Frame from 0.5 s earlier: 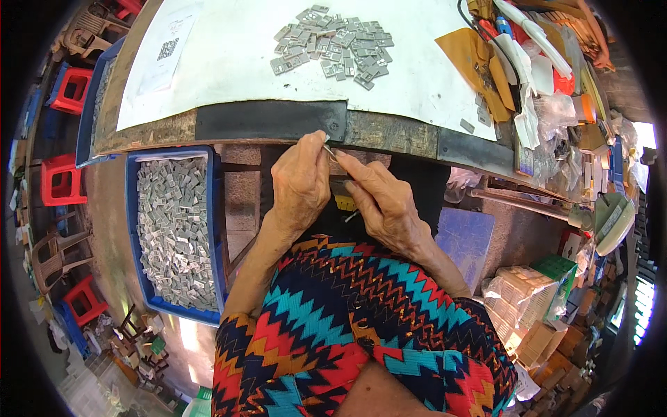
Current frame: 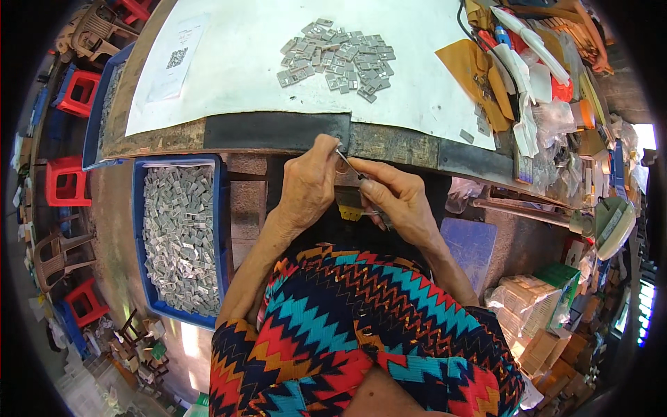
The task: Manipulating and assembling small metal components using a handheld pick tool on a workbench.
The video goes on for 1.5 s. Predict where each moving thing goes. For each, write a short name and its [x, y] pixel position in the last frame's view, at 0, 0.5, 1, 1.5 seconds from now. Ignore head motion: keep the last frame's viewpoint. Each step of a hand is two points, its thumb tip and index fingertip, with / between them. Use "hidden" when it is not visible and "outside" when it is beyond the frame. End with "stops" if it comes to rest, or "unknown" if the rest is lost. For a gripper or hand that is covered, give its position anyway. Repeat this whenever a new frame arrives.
thin metal pick tool: [352, 169] [346, 180] [346, 185] [351, 181]
small flat gray metal piece: [338, 146] [256, 86] hidden hidden
left hand: [332, 153]/[337, 137] [264, 60]/[273, 65] [298, 71]/[288, 66] [291, 57]/[288, 60]
right hand: [365, 183]/[350, 164] [360, 196]/[345, 180] [357, 201]/[344, 186] [361, 198]/[349, 183]

